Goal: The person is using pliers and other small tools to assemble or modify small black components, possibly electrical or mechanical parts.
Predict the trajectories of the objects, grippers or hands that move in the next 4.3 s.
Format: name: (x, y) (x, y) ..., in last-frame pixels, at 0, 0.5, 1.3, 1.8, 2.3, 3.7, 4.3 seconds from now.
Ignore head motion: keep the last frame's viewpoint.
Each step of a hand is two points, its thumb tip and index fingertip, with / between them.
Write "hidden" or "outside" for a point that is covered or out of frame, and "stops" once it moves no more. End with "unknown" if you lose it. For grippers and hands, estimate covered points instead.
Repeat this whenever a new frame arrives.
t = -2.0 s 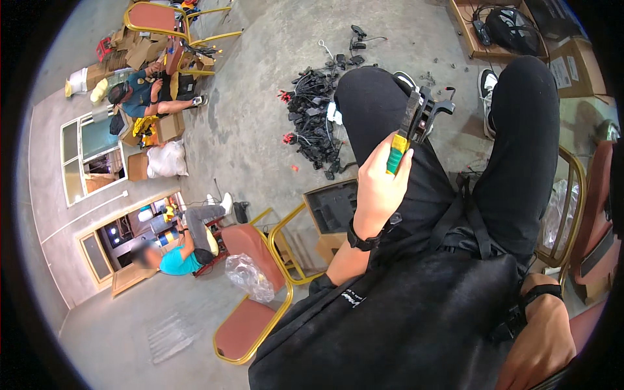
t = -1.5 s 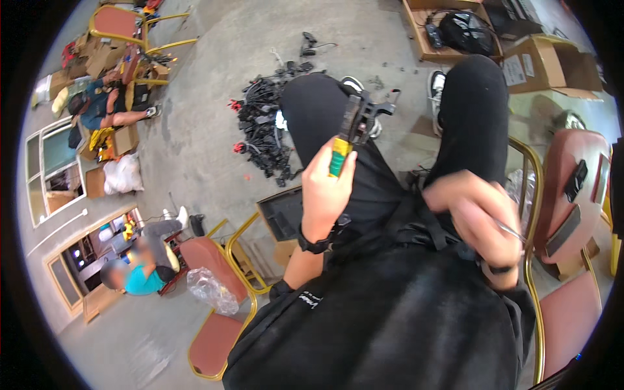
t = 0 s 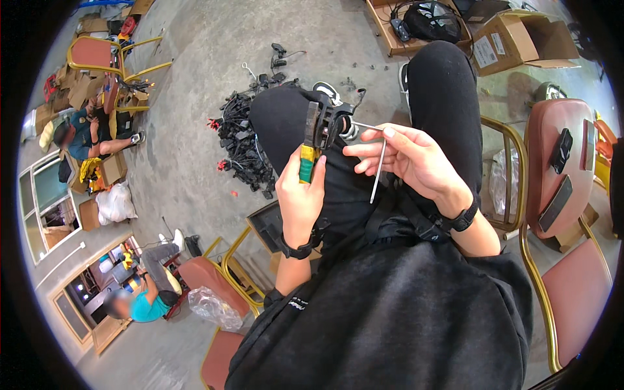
green and yellow pliers: (308, 153) (310, 153) (312, 155) (306, 153) (314, 155) (283, 184) (292, 196)
black lever housing with red-tipped cable: (331, 122) (332, 123) (333, 124) (327, 122) (334, 125) (368, 156) (387, 188)
silver L-shaped hex key: (380, 163) (370, 152) (355, 130) (359, 155) (373, 160) (355, 183) (361, 214)
left hand: (322, 157)/(309, 148) (322, 159)/(310, 145) (323, 159)/(311, 145) (321, 159)/(307, 146) (323, 160)/(311, 144) (283, 194)/(285, 170) (291, 173)/(299, 175)
right hand: (387, 127)/(362, 140) (367, 128)/(356, 142) (365, 139)/(359, 128) (358, 132)/(346, 144) (367, 126)/(353, 142) (374, 157)/(350, 145) (396, 189)/(364, 168)

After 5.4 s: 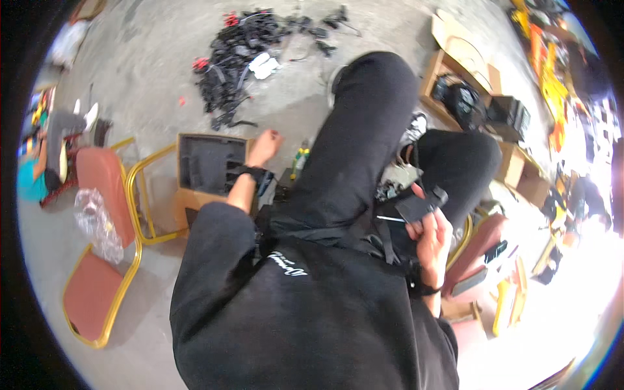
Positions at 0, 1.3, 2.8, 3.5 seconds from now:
black lever housing with red-tipped cable: (417, 206) (417, 206) (403, 203) (407, 201)
silver L-shaped hex key: (394, 218) (413, 236) (394, 229) (398, 226)
left hand: (282, 135)/(278, 136) (398, 215)/(418, 208) (394, 207)/(392, 203) (391, 213)/(399, 200)
right hand: (424, 206)/(413, 188) (410, 218)/(409, 222) (397, 213)/(402, 217) (400, 213)/(403, 215)

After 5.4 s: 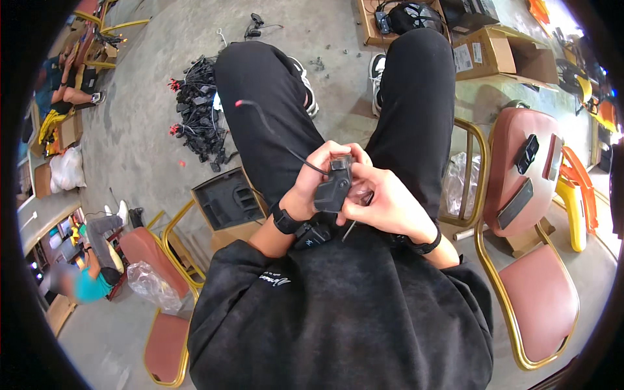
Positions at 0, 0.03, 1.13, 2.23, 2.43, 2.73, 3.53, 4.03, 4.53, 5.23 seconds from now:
black lever housing with red-tipped cable: (334, 187) (334, 186) (415, 159) (393, 137) (391, 138) (389, 138) (400, 157) (408, 59) (396, 53) (385, 62)
silver L-shaped hex key: (350, 228) (348, 227) (380, 165) (365, 142) (364, 142) (363, 142) (371, 133) (368, 40) (378, 26) (369, 36)
small dark bolt: hidden hidden (347, 157) (332, 160) (330, 161) (332, 165) (327, 137) hidden hidden hidden
left hand: (345, 145)/(359, 164) (344, 145)/(360, 164) (338, 154)/(365, 136) (327, 161)/(340, 152) (324, 159)/(337, 147) (324, 165)/(337, 151) (312, 131)/(332, 121) (316, 53)/(334, 38) (317, 50)/(335, 44) (339, 66)/(351, 70)
right hand: (343, 205)/(343, 193) (342, 205)/(342, 191) (420, 163)/(413, 157) (398, 143)/(395, 136) (397, 143)/(393, 135) (395, 144)/(391, 137) (404, 169)/(390, 133) (400, 49)/(401, 43) (358, 47)/(377, 45) (347, 69)/(356, 57)

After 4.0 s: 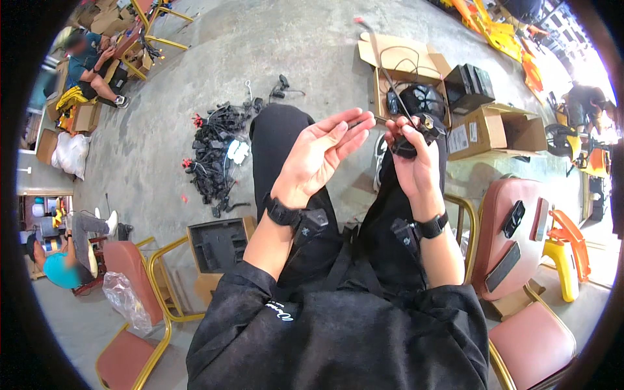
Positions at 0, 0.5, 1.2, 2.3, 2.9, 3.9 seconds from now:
black lever housing with red-tipped cable: (413, 137) (404, 132) (394, 139) (405, 143) (436, 142) (478, 177)
silver L-shaped hex key: (383, 119) (393, 107) (384, 116) (391, 113) hidden (453, 166)
small dark bolt: hidden hidden hidden (342, 149) (270, 75) hidden
left hand: (340, 124)/(356, 113) (341, 122)/(355, 119) (355, 139)/(365, 144) (341, 131)/(355, 125) (267, 90)/(274, 64) (321, 136)/(320, 136)
right hand: (408, 129)/(409, 123) (374, 124)/(390, 124) (363, 143)/(371, 133) (374, 138)/(391, 138) (454, 141)/(431, 116) (494, 178)/(480, 164)

